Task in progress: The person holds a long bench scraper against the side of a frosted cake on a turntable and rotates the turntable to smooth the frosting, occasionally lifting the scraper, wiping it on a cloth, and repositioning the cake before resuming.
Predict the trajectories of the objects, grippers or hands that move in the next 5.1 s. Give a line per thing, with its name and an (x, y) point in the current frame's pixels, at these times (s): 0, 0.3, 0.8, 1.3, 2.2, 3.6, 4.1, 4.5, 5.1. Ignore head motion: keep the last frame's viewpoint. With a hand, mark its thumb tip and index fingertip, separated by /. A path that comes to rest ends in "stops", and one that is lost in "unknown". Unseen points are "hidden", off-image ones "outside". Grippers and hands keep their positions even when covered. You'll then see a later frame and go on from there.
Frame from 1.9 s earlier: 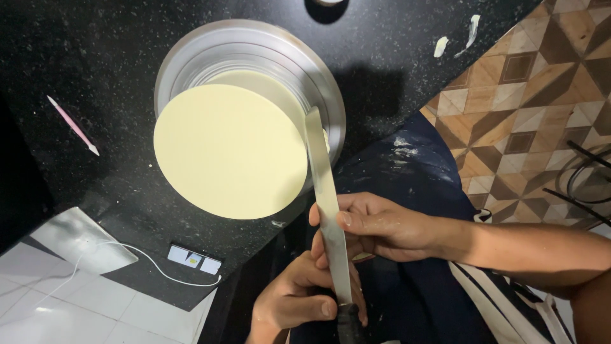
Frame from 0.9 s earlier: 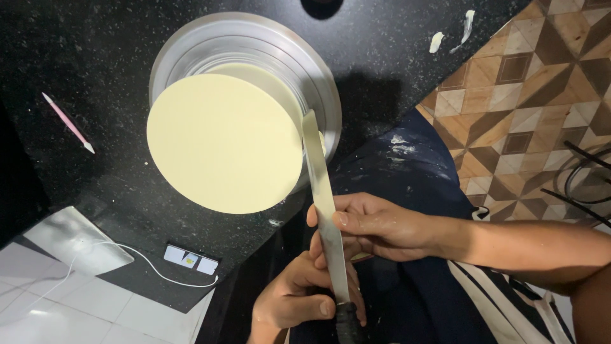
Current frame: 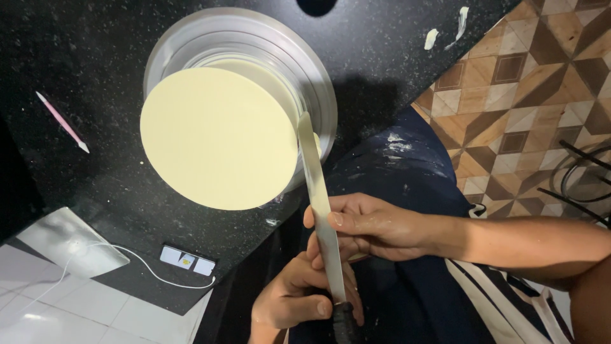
long metal icing spatula with black handle: (326, 227) (329, 230) outside (515, 27) (235, 207) (485, 108) (328, 194) (256, 225) (250, 200)
round yellow frosted cake: (221, 136) (225, 134) (224, 114) (214, 81) (181, 59) (177, 109) (113, 145) (92, 113) (135, 112)
round silver cake turntable: (241, 102) (246, 100) (245, 96) (231, 86) (198, 81) (202, 105) (135, 119) (111, 71) (155, 70)
small crumpled grey cloth: hidden hidden (254, 193) (240, 199) (220, 207) (219, 202) hidden hidden hidden
left hand: (325, 309)/(352, 308) (327, 313)/(355, 311) (268, 189)/(278, 178) (249, 179)/(256, 170) (218, 198)/(208, 199) (363, 194)/(374, 186) outside/(315, 337) outside/(239, 326) (228, 321)/(244, 296)
right hand: (331, 211)/(309, 226) (336, 211)/(312, 228) outside (519, 24)/(507, 38) (242, 213)/(237, 201) (499, 134)/(463, 105) (349, 172)/(315, 150) (279, 211)/(249, 217) (256, 186)/(225, 201)

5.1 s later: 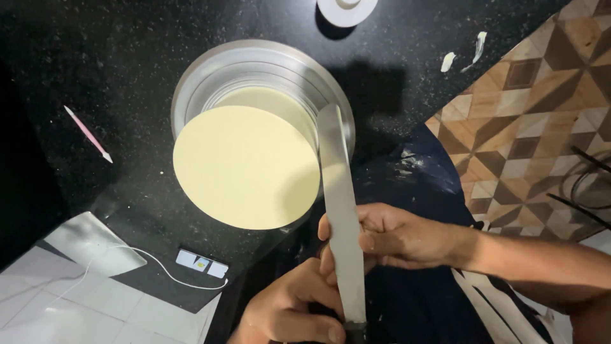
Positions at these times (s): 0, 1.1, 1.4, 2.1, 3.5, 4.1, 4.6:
left hand: (337, 333)/(343, 313) (336, 339)/(345, 324) (335, 340)/(345, 329) (334, 331)/(343, 319) (333, 338)/(342, 324) (335, 341)/(339, 324) (333, 342)/(341, 331)
right hand: (364, 235)/(323, 237) (357, 234)/(324, 239) (357, 236)/(323, 241) (356, 237)/(324, 241) (357, 239)/(324, 244) (355, 243)/(326, 249) (355, 244)/(325, 251)

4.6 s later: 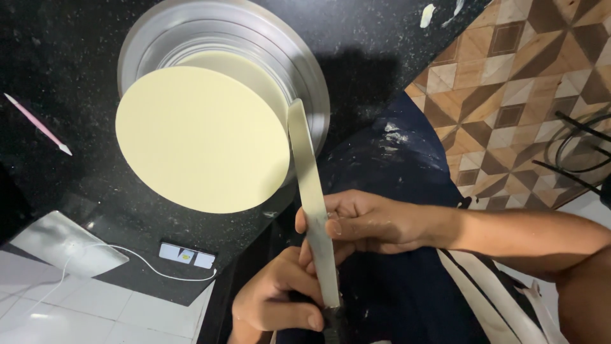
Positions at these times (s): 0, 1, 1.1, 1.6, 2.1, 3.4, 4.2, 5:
long metal icing spatula with black handle: (318, 227) (315, 235) (315, 236) (313, 237) (314, 238) (424, 92) (383, 120) outside
round yellow frosted cake: (203, 136) (199, 136) (199, 137) (197, 137) (199, 137) (193, 62) (214, 19) (191, 72)
round silver cake turntable: (223, 98) (218, 101) (218, 102) (217, 102) (218, 101) (207, 67) (224, 28) (194, 82)
left hand: (314, 326)/(323, 313) (312, 331)/(322, 317) (314, 331)/(323, 319) (314, 330)/(319, 312) (312, 333)/(320, 319) (212, 149)/(224, 136) (332, 132)/(329, 116) (210, 130)/(187, 127)
right hand: (330, 222)/(301, 232) (325, 228)/(301, 241) (325, 228)/(300, 241) (323, 231)/(300, 243) (324, 233)/(302, 244) (432, 103)/(434, 53) (386, 127)/(372, 87) outside

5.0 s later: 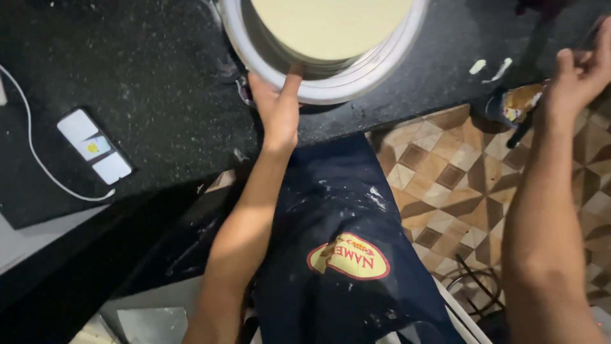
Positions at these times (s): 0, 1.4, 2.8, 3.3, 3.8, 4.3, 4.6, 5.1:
long metal icing spatula with black handle: (559, 81) (591, 70) (410, 202) (408, 204) (402, 207) (401, 206) (405, 201) (479, 162)
round yellow frosted cake: (329, 19) outside outside outside outside outside outside outside
round silver cake turntable: (323, 27) outside outside outside outside outside outside outside
small crumpled grey cloth: (241, 88) (239, 17) (247, 77) (267, 91) (264, 102) (262, 103) (264, 97) (244, 99)
left hand: (297, 68)/(271, 52) (265, 60)/(262, 34) (244, 80)/(231, 64) (268, 84)/(258, 68) (264, 109)/(267, 102) (262, 112)/(267, 107) (258, 101)/(253, 84) outside
right hand: (558, 61)/(604, 25) (547, 120)/(585, 88) (410, 208)/(412, 204) (406, 209)/(408, 212) (400, 212)/(402, 216) (396, 214)/(400, 218) (404, 210)/(408, 216) (488, 172)/(460, 165)

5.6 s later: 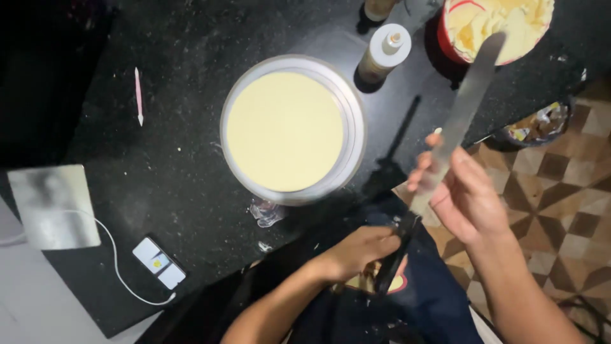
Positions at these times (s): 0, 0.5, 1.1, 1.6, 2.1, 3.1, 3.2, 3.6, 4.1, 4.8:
long metal icing spatula with black handle: (436, 167) (393, 184) (372, 177) (369, 178) (368, 181) (367, 185) stops
round yellow frosted cake: (285, 131) (308, 96) (303, 117) stops
round silver cake turntable: (293, 130) (321, 80) (316, 96) (318, 96) (317, 100) (321, 100) stops
left hand: (397, 241)/(399, 263) (393, 239)/(401, 245) (362, 236)/(376, 258) (360, 228)/(378, 255) (360, 241)/(378, 256) (360, 236)/(380, 258) stops
right hand: (466, 150)/(437, 134) (403, 182)/(366, 182) (386, 168)/(352, 181) (382, 171)/(349, 184) (382, 171)/(349, 184) (377, 178)/(347, 187) (377, 178)/(347, 188) (378, 179)/(348, 189) (377, 182)/(348, 191) (377, 183)/(348, 196)

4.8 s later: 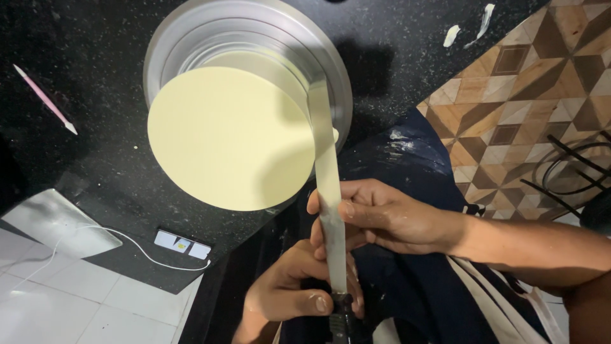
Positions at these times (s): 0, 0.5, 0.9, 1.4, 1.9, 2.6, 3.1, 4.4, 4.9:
long metal icing spatula with black handle: (331, 210) (331, 213) (332, 215) (331, 218) (331, 220) (330, 226) (330, 230) outside (485, 56)
round yellow frosted cake: (232, 135) (233, 134) (233, 132) (230, 130) (228, 126) (227, 128) (227, 128) (216, 79) (214, 28)
round silver cake turntable: (248, 94) (249, 94) (249, 94) (249, 93) (247, 92) (246, 97) (246, 100) (237, 76) (234, 38)
left hand: (323, 304)/(355, 303) (324, 304)/(356, 305) (324, 306)/(357, 306) (324, 307)/(356, 309) (325, 309)/(354, 309) (326, 313)/(355, 313) (327, 316)/(356, 316) (235, 172)/(249, 160) (187, 119)/(202, 113)
right hand: (343, 202)/(315, 211) (342, 204)/(314, 214) (342, 205)/(314, 214) (341, 207)/(314, 217) (341, 209)/(315, 221) (342, 214)/(316, 225) (342, 218)/(315, 229) outside (490, 60)/(484, 56)

